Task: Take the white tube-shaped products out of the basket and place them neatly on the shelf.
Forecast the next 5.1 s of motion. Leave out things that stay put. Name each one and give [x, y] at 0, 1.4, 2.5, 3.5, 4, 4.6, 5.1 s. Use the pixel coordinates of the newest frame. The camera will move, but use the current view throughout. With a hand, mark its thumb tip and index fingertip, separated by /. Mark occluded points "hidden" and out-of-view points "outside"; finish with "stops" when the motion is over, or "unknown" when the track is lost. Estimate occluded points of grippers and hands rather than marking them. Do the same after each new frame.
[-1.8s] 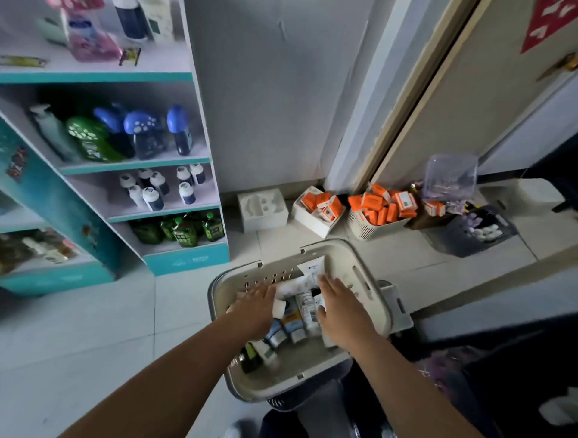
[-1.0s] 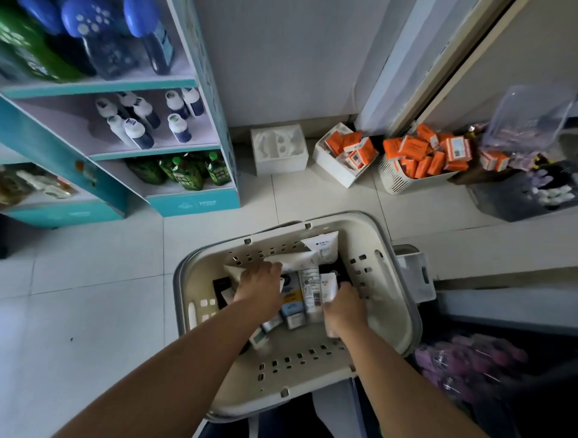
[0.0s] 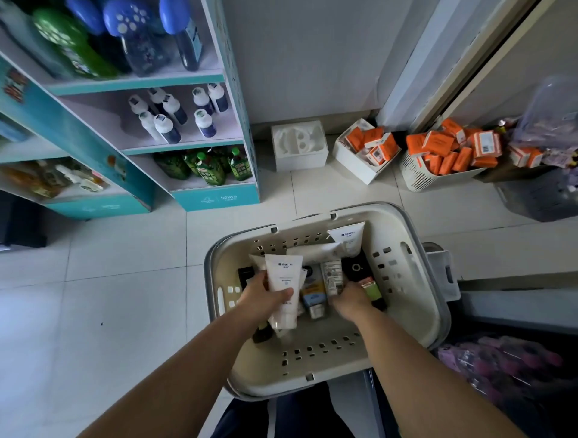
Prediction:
white tube with green leaf print: hidden [260, 294] [258, 289] [278, 299] [269, 295] [296, 311] outside
white tube with green leaf print: [332, 278] [335, 278] [337, 282] [303, 303] [293, 295] [373, 327] outside
white tube with blue logo: [284, 289] [314, 334] stops
left hand: [291, 291]/[277, 274] [278, 313]/[259, 295] [282, 294]/[249, 285] [269, 286]/[275, 283] [255, 273]/[261, 269] [284, 272]/[299, 266] outside
right hand: [330, 291]/[332, 291] [335, 292]/[349, 284] [339, 298]/[347, 289] [307, 300]/[311, 282] [296, 305]/[297, 289] [320, 331]/[355, 293] outside

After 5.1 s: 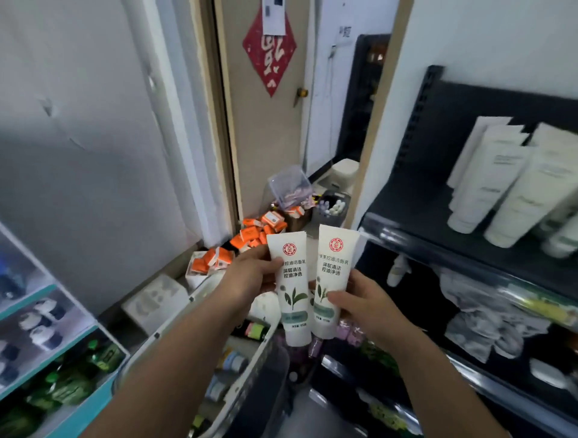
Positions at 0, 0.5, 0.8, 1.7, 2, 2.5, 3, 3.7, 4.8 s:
white tube with green leaf print: [293, 287] [527, 259] outside outside stops
white tube with green leaf print: [331, 280] outside outside outside outside stops
left hand: [280, 263]/[288, 252] [520, 230]/[542, 221] outside outside outside [540, 279]/[539, 235] [353, 281]/[348, 234] [200, 333]/[190, 299] [183, 378]/[165, 378]
right hand: [328, 297]/[321, 272] outside/[577, 247] outside outside outside outside [412, 283]/[419, 242] [244, 301]/[235, 269] [223, 330]/[222, 323]

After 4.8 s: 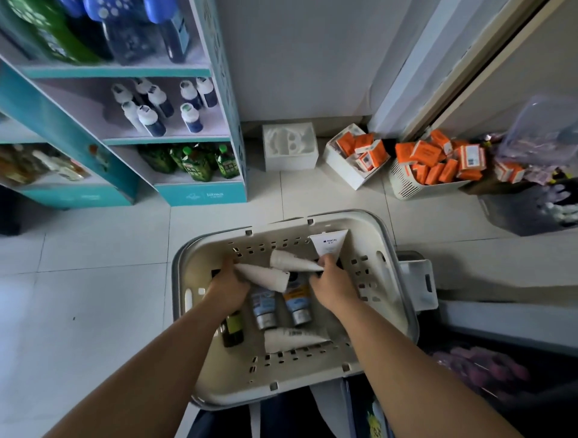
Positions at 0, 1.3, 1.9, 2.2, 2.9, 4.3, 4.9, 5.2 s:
white tube with blue logo: [264, 277] [256, 307] hidden hidden hidden hidden hidden hidden
white tube with blue logo: [294, 262] [331, 333] hidden hidden hidden hidden hidden hidden
left hand: [247, 281]/[236, 261] [248, 283]/[252, 279] unknown
right hand: [314, 273]/[320, 261] [384, 327]/[373, 321] unknown

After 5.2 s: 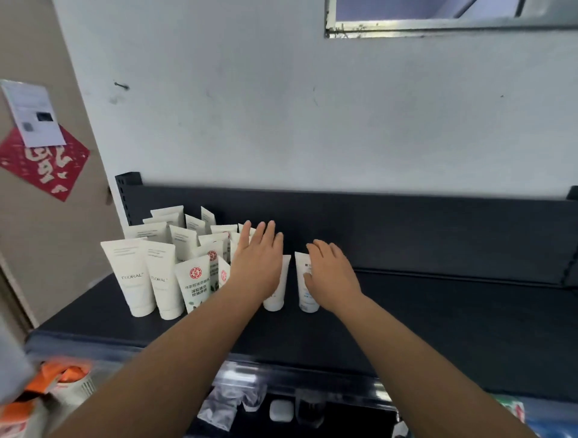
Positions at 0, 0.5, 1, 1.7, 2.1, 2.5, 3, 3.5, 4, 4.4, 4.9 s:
left hand: [270, 261]/[279, 224] [172, 279]/[173, 237] outside outside outside outside outside outside outside outside outside
right hand: [306, 272]/[310, 241] [224, 273]/[222, 235] [16, 362]/[15, 302] outside outside outside outside outside outside outside outside

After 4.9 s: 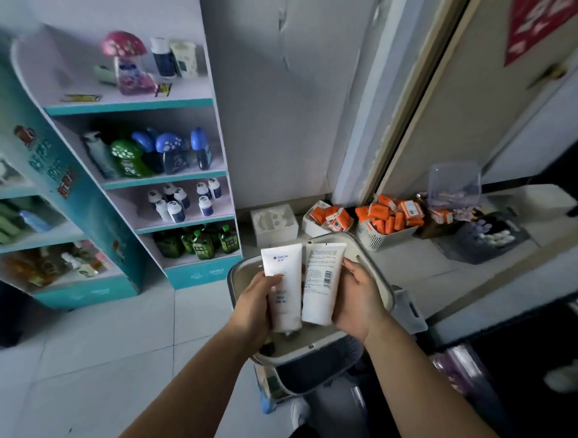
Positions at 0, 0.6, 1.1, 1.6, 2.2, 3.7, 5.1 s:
white tube with blue logo: [284, 287] [421, 360] outside hidden hidden hidden hidden
white tube with blue logo: [322, 283] [479, 376] outside hidden hidden hidden hidden
left hand: [281, 277]/[287, 271] [415, 341]/[428, 326] outside unknown
right hand: [341, 259]/[312, 257] [493, 365]/[500, 332] unknown

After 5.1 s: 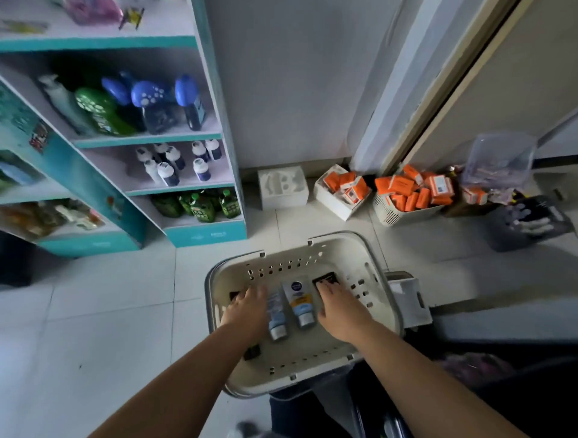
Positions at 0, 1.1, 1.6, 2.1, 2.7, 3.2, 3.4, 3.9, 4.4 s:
black and green tube, purple band: [247, 341] [258, 312] [262, 308] [280, 392] outside hidden hidden hidden hidden
black and green tube, red band: [326, 284] [325, 306] [309, 301] [323, 397] outside hidden hidden hidden hidden
left hand: [266, 318]/[265, 283] [252, 333]/[243, 312] [258, 306]/[259, 297] [281, 362]/[294, 352] outside unknown
right hand: [317, 309]/[317, 279] [317, 315]/[321, 309] [295, 313]/[303, 295] [300, 405]/[312, 372] outside unknown

